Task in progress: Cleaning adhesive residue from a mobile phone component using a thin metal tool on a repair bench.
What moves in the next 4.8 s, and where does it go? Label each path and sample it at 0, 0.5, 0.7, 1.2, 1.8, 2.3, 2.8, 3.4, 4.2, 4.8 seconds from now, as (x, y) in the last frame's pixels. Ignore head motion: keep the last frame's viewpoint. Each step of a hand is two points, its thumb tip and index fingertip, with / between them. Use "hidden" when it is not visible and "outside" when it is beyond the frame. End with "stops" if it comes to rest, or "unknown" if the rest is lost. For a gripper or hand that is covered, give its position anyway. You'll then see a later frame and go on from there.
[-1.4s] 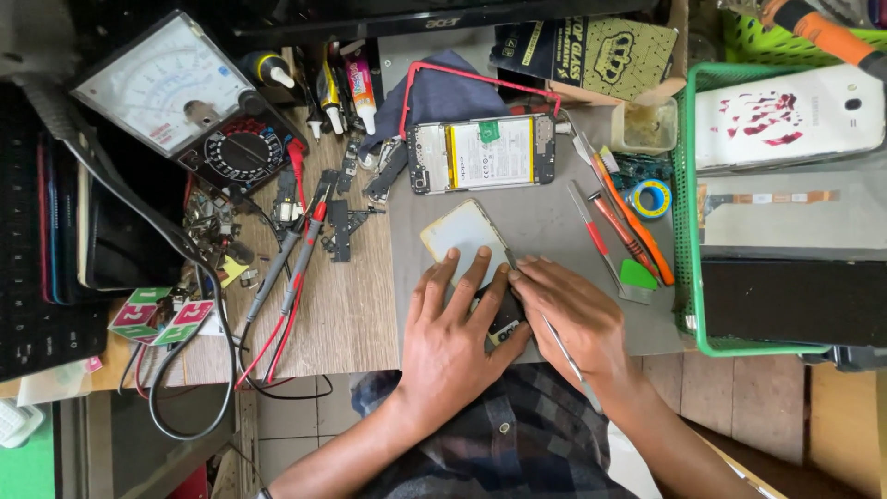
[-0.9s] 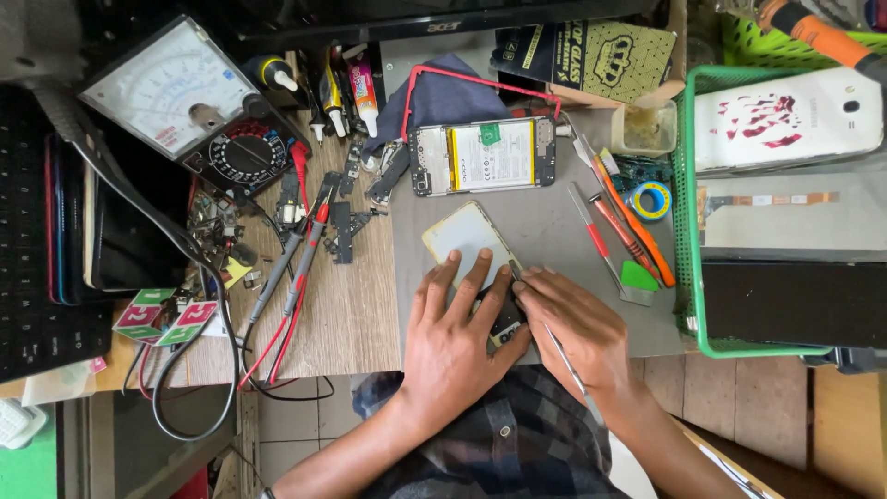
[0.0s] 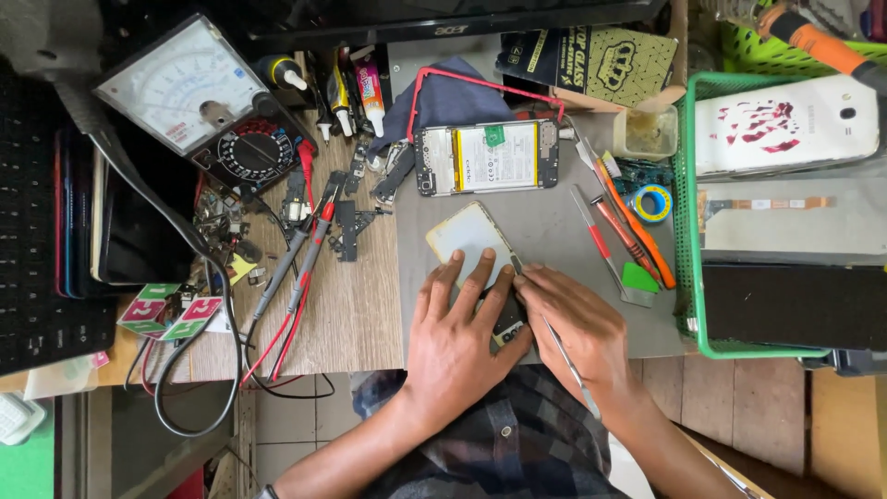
thin metal scraping tool: (560, 344) (555, 340) (552, 334) (557, 344) (554, 344) (547, 329) (549, 332) (549, 331) (550, 328) (561, 328)

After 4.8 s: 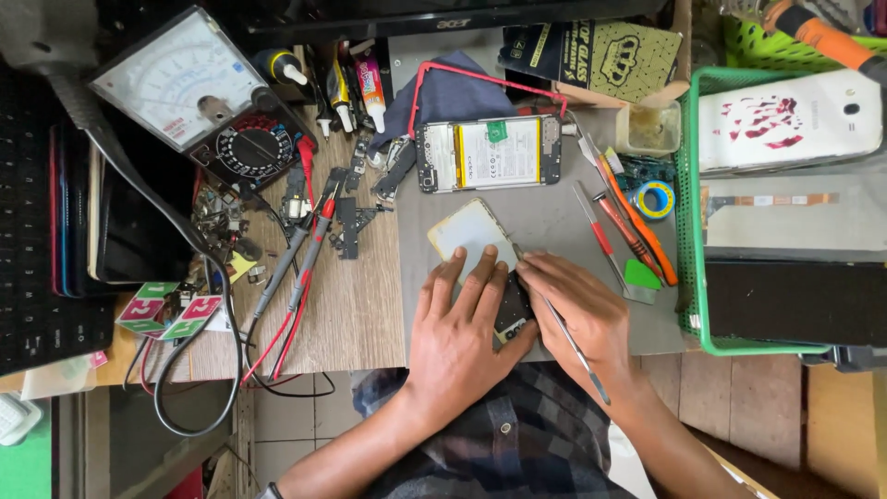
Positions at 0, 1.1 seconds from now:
thin metal scraping tool: (564, 327) (623, 313)
left hand: (533, 317)/(504, 266) (545, 316)/(519, 242)
right hand: (526, 283)/(518, 267) (577, 271)/(576, 251)

